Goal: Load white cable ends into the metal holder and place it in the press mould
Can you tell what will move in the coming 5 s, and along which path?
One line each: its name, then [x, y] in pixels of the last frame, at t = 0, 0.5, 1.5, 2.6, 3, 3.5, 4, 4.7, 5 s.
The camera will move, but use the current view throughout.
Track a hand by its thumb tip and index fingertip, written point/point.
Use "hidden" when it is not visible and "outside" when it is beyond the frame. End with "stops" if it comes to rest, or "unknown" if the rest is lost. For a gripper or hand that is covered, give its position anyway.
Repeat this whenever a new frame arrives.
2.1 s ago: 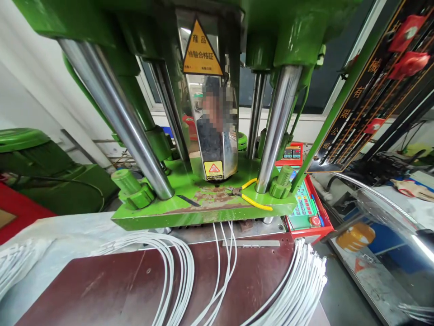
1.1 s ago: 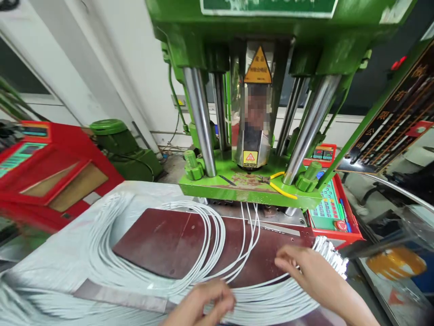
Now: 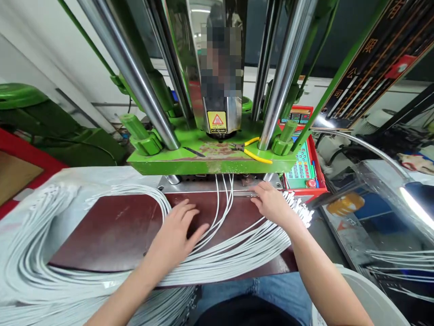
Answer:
flat metal holder bar: [250, 193] [250, 193] [250, 193] [250, 193] [250, 193] [250, 193] [254, 194] [260, 205] [263, 208]
bunch of four white cables: hidden hidden [254, 226] [283, 262] [290, 278] [286, 279] [263, 269] [257, 260] [259, 258]
left hand: [205, 226]/[201, 212] [195, 205]/[188, 191] [220, 236]/[222, 238] unknown
right hand: [254, 198]/[250, 192] [254, 238]/[246, 234] [246, 257]/[243, 247] [273, 234]/[254, 248] [282, 222]/[266, 223] [265, 244]/[254, 240] [256, 197]/[257, 194] [259, 199]/[250, 194] [261, 203]/[252, 197]

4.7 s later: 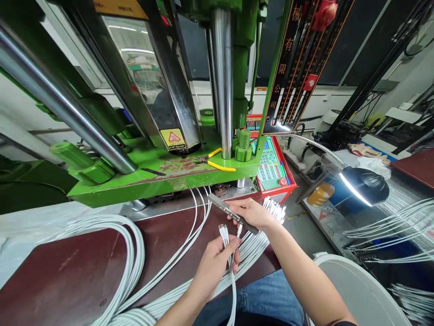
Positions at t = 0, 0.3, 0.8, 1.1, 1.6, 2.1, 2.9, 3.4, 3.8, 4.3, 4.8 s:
flat metal holder bar: [232, 214] [235, 215] [236, 217] [236, 217] [232, 218] [236, 218] [232, 219] [233, 218] [231, 219] [238, 213] [219, 217]
bunch of four white cables: [197, 226] [197, 226] [197, 226] [197, 226] [197, 226] [197, 226] [197, 226] [197, 226] [197, 226] [197, 226] [188, 233]
bunch of four white cables: [231, 272] [232, 270] [237, 267] [233, 272] [234, 276] [234, 276] [235, 273] [234, 274] [232, 273] [240, 262] [233, 260]
left hand: [239, 236]/[240, 245] [243, 236]/[241, 248] [241, 232]/[243, 237] [238, 234]/[236, 244] [240, 234]/[236, 247] [229, 235]/[228, 248] [233, 236]/[231, 247] [222, 234]/[224, 243] [223, 233]/[224, 242] [193, 207]/[191, 206] [200, 188]/[203, 189]
right hand: [229, 208]/[221, 204] [231, 211]/[223, 207] [231, 213]/[222, 209] [231, 212]/[223, 209] [231, 218]/[222, 213] [234, 216]/[224, 213] [231, 219]/[223, 215] [233, 218]/[224, 215] [231, 219]/[222, 215] [240, 219]/[231, 212] [225, 219]/[217, 217]

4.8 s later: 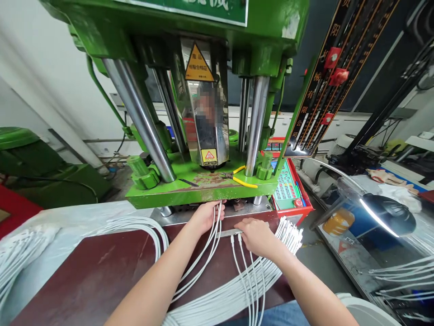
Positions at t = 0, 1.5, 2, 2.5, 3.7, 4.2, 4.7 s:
flat metal holder bar: hidden hidden [213, 207] [249, 227] [218, 232] [246, 228] hidden
bunch of four white cables: [212, 243] [213, 229] [239, 258] [252, 274] [245, 278] [253, 278] hidden
bunch of four white cables: [251, 279] [249, 287] stops
white plastic runner scrap: hidden hidden [222, 210] [245, 231] [245, 235] [340, 242] hidden
left hand: [223, 201]/[225, 201] [218, 198]/[223, 197] [224, 230]/[234, 236] [229, 213]/[232, 223] [228, 219]/[231, 232] [229, 220]/[232, 229] unknown

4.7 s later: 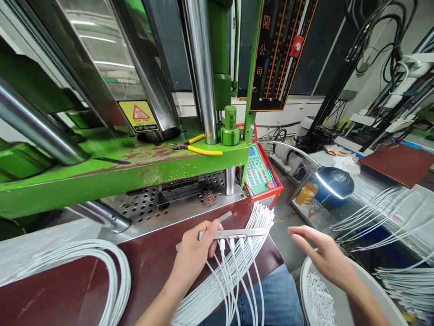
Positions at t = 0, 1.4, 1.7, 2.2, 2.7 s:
flat metal holder bar: [216, 223] [216, 223] [216, 223] [207, 227] [215, 213]
bunch of four white cables: [229, 288] [229, 288] [229, 288] [216, 274] [221, 268]
right hand: [296, 241]/[288, 235] [195, 227]/[198, 221] [194, 226]/[194, 219] [230, 216]/[230, 214] [209, 216]/[211, 220]

